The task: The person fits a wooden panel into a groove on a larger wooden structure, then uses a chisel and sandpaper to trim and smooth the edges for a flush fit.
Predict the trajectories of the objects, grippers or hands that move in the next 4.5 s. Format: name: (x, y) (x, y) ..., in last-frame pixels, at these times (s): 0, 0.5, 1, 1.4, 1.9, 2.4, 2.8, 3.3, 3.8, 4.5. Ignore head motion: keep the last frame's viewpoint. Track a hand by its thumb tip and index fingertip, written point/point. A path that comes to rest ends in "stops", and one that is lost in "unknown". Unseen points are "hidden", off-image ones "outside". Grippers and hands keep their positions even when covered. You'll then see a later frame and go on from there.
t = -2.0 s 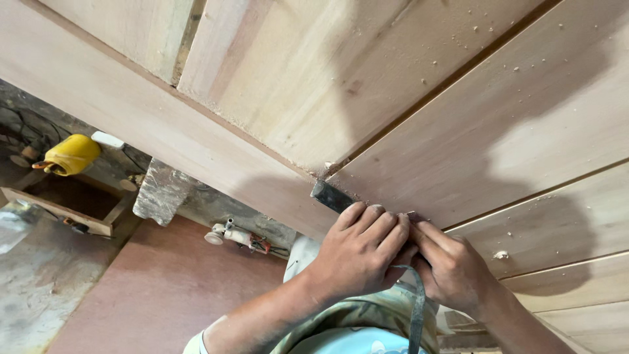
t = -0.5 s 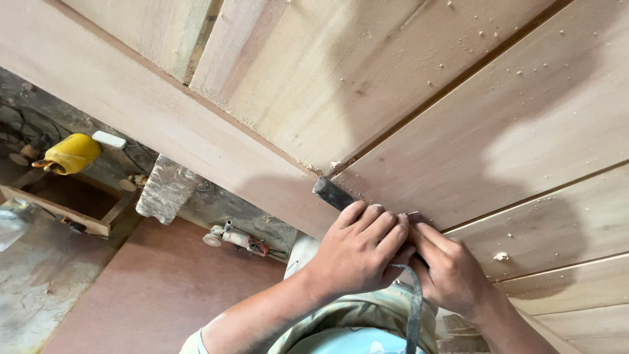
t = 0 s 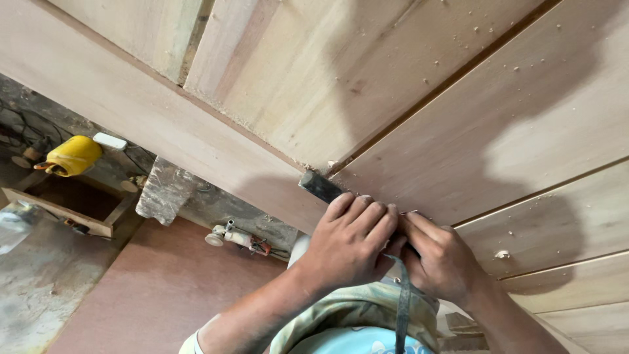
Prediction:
chisel with yellow and black handle: (368, 216) (373, 222) (359, 212) (410, 123) (478, 33) stops
folded dark red sandpaper: (413, 213) (413, 215) (450, 186) (499, 147) (581, 103) (581, 103) (587, 216) (381, 200) (343, 195) (318, 182)
left hand: (396, 244)/(395, 211) (402, 242)/(399, 211) (393, 233)/(390, 204) (319, 191)/(316, 169) (313, 170)/(305, 143) (287, 146)/(269, 114) (272, 140)/(239, 111) (271, 148)/(237, 121) stops
right hand: (410, 249)/(397, 226) (408, 245)/(397, 218) (397, 239)/(388, 220) (424, 165)/(439, 125) (601, 133)/outside (526, 147)/(617, 70) (555, 196)/(585, 179) (393, 200)/(390, 194) (351, 189)/(361, 170) (318, 167)/(320, 163)

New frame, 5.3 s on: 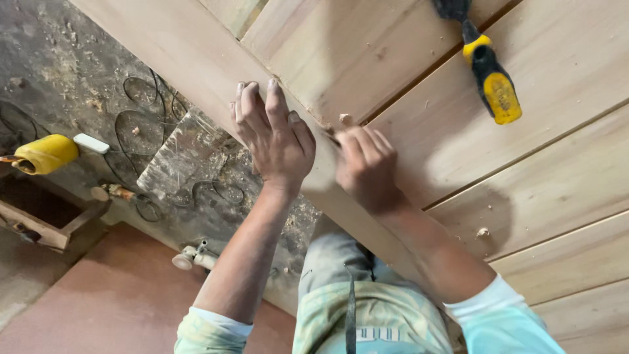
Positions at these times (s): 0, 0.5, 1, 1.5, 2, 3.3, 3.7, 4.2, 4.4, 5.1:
chisel with yellow and black handle: (468, 28) (468, 28) (468, 28) (468, 28) (468, 28) (468, 28) (468, 28) (444, 195) (430, 234) (417, 233)
folded dark red sandpaper: (336, 140) (317, 131) (362, 174) (384, 195) (377, 184) (513, 189) (511, 165) (508, 135) stops
left hand: (291, 123)/(272, 90) (290, 120)/(271, 89) (288, 122)/(267, 91) (282, 118)/(259, 91) (343, 165)/(342, 146) (360, 179)/(355, 170) (462, 297)/(471, 279) (412, 248)/(427, 234) (432, 254)/(446, 240) (446, 252)/(433, 236)
right hand: (339, 139)/(337, 135) (330, 147)/(329, 137) (372, 186)/(370, 181) (384, 206)/(386, 200) (376, 193)/(380, 191) (483, 180)/(488, 176) (463, 117)/(516, 83) (468, 227)/(469, 200) (448, 263)/(450, 237) (442, 262)/(440, 235)

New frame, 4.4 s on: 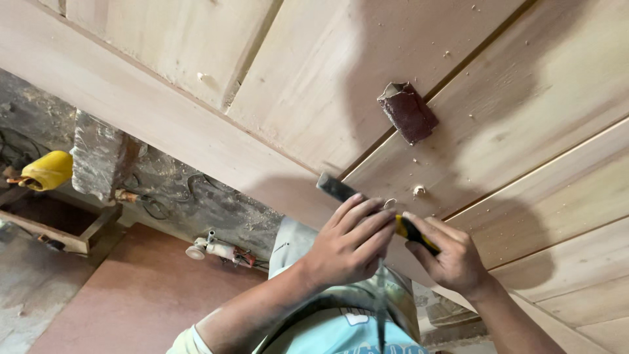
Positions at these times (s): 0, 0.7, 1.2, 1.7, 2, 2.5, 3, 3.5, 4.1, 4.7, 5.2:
chisel with yellow and black handle: (381, 213) (373, 213) (374, 214) (374, 213) (374, 213) (371, 211) (377, 214) (372, 211) (369, 208) (365, 206) (358, 201)
left hand: (380, 237)/(391, 221) (400, 231)/(385, 215) (401, 233)/(387, 216) (403, 232)/(388, 216) (400, 233)/(386, 218) (398, 231)/(384, 217) (406, 237)/(395, 219) (402, 232)/(389, 216) (401, 227)/(387, 213) (396, 225)/(382, 212) (391, 221)/(379, 206)
right hand: (408, 241)/(408, 213) (407, 239)/(403, 211) (406, 238)/(402, 211) (405, 239)/(402, 210) (406, 238)/(401, 211) (401, 236)/(398, 208) (409, 241)/(406, 216) (406, 235)/(402, 208) (403, 232)/(399, 204) (399, 231)/(396, 203) (391, 227)/(389, 199)

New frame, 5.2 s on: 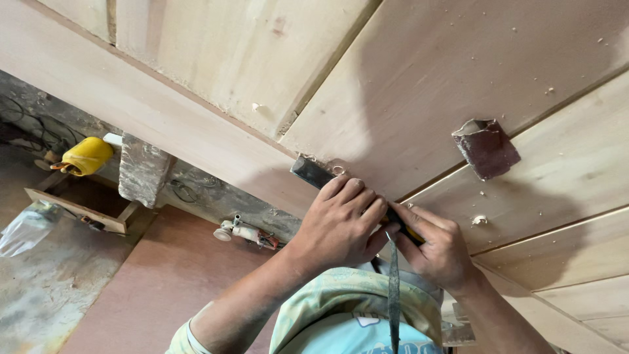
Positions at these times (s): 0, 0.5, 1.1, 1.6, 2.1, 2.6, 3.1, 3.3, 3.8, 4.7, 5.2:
chisel with yellow and black handle: (359, 202) (360, 204) (361, 206) (419, 227) (417, 225) (416, 224) (405, 217) (411, 222) (405, 217) (390, 211) (376, 204)
left hand: (391, 226)/(379, 210) (391, 228)/(377, 214) (394, 228)/(381, 212) (440, 249)/(433, 238) (439, 244)/(438, 224) (441, 242)/(438, 220) (432, 235)/(425, 224) (435, 239)/(432, 224) (433, 236)/(429, 214) (423, 236)/(413, 216) (410, 225)/(398, 209)
right hand: (394, 230)/(391, 200) (395, 230)/(393, 200) (394, 232)/(393, 204) (446, 254)/(450, 228) (446, 250)/(448, 222) (446, 250)/(447, 222) (440, 247)/(439, 218) (440, 247)/(442, 217) (437, 245)/(436, 215) (427, 241)/(429, 212) (414, 233)/(415, 204)

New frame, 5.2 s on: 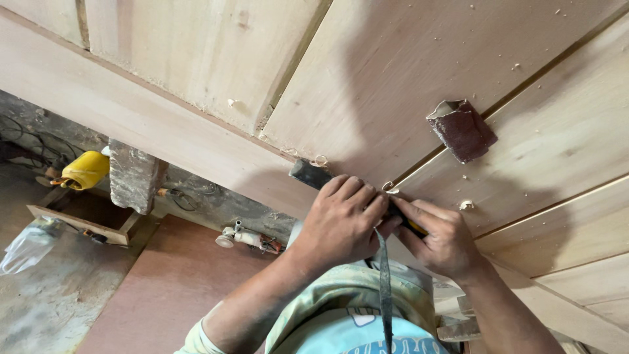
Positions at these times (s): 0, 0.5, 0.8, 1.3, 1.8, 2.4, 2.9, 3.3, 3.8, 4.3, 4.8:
chisel with yellow and black handle: (361, 201) (376, 208) (375, 208) (377, 209) (371, 205) (361, 200) (352, 201) (352, 201) (383, 214) (375, 208) (372, 206)
left hand: (394, 219)/(381, 204) (405, 230)/(395, 209) (406, 230)/(396, 207) (411, 230)/(397, 210) (406, 223)/(392, 204) (395, 217)/(381, 198) (391, 217)/(373, 203) (388, 217)/(371, 203) (416, 233)/(399, 219) (408, 225)/(393, 212) (405, 222)/(391, 209)
right hand: (401, 228)/(400, 198) (415, 237)/(415, 207) (412, 233)/(410, 202) (414, 235)/(412, 204) (410, 233)/(409, 204) (400, 228)/(397, 196) (384, 224)/(380, 194) (385, 224)/(382, 192) (418, 238)/(417, 211) (414, 233)/(410, 204) (413, 232)/(407, 202)

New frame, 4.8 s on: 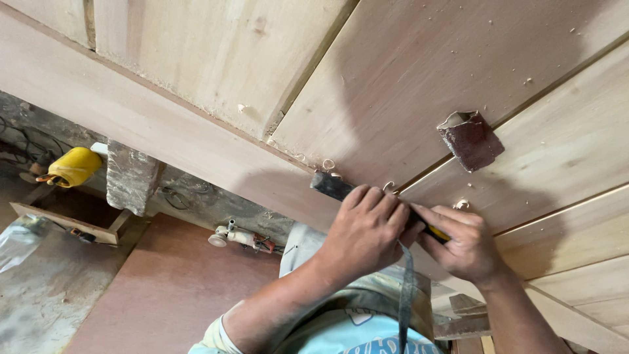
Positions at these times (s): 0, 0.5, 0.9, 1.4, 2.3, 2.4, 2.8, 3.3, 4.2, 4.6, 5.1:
chisel with yellow and black handle: (380, 209) (373, 207) (357, 202) (372, 207) (368, 203) (368, 203) (368, 202) (365, 203) (341, 198) (377, 144) outside
left hand: (415, 227)/(400, 214) (406, 224)/(392, 207) (390, 217)/(378, 208) (403, 221)/(389, 209) (404, 216)/(388, 204) (402, 218)/(390, 206) (401, 217)/(385, 207) (402, 215)/(384, 209) (381, 203)/(361, 201) (299, 196)/(304, 180) (321, 175)/(315, 165)
right hand: (419, 236)/(414, 206) (415, 237)/(411, 207) (400, 233)/(396, 200) (409, 232)/(404, 203) (413, 231)/(405, 201) (411, 230)/(403, 201) (405, 231)/(401, 202) (396, 226)/(390, 198) (380, 220)/(376, 192) (405, 173)/(415, 147) (544, 79)/(589, 33)

